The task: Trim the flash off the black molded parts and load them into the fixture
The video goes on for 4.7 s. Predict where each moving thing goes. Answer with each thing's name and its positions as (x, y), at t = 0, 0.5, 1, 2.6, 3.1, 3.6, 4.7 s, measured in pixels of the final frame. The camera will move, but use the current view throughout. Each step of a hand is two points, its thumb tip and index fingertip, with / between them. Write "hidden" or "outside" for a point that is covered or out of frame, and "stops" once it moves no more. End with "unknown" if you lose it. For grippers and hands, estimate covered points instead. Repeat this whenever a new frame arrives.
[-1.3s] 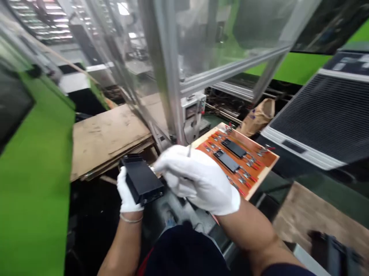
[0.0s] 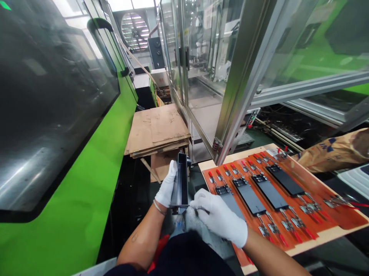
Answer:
black molded plastic housing: (181, 182) (174, 187) (167, 191) (220, 204) (227, 208) (228, 207) (256, 210)
thin metal trimming knife: (184, 206) (178, 188) (186, 154) (245, 202) (256, 210) hidden hidden
right hand: (198, 207)/(191, 213) (189, 191)/(181, 195) (192, 158)/(187, 157) (236, 202)/(228, 204) (246, 204)/(237, 213) (257, 205)/(254, 215) (251, 215)/(259, 215)

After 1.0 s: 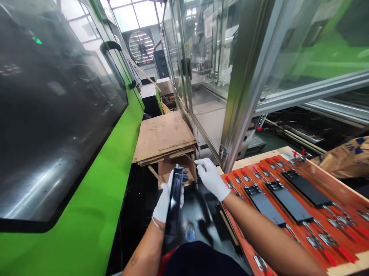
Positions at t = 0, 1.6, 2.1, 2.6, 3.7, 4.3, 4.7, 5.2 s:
black molded plastic housing: (175, 201) (231, 215) (240, 220) (241, 219) (273, 225) (289, 227) (292, 227) (303, 239)
thin metal trimming knife: (192, 161) (260, 214) (273, 224) hidden hidden (315, 270) (322, 272) outside
left hand: (162, 179)/(179, 183) (245, 209)/(243, 213) (254, 215)/(256, 220) (252, 210)/(256, 219) (263, 213)/(278, 210) (251, 214)/(252, 223) (251, 216)/(258, 219) (255, 239)/(266, 212)
right hand: (198, 166)/(193, 164) (250, 214)/(241, 216) (261, 217)/(252, 226) (273, 218)/(271, 229) (268, 230)/(277, 230) (290, 233)/(306, 239) (293, 232)/(309, 239) (298, 240)/(308, 249)

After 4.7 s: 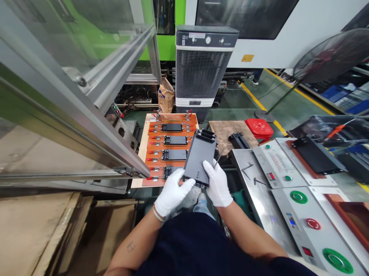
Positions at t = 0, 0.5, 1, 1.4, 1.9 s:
black molded plastic housing: (199, 158) (205, 157) (192, 163) (182, 139) (181, 136)
thin metal trimming knife: (218, 160) (223, 160) (207, 158) (203, 173) (203, 168)
left hand: (191, 179)/(193, 174) (203, 185)/(189, 166) (195, 168)/(198, 164) (186, 146)/(186, 144) (185, 143)/(186, 143)
right hand: (204, 161)/(204, 154) (207, 161)/(208, 157) (200, 164)/(199, 161) (205, 184)/(199, 179) (201, 176)/(195, 174)

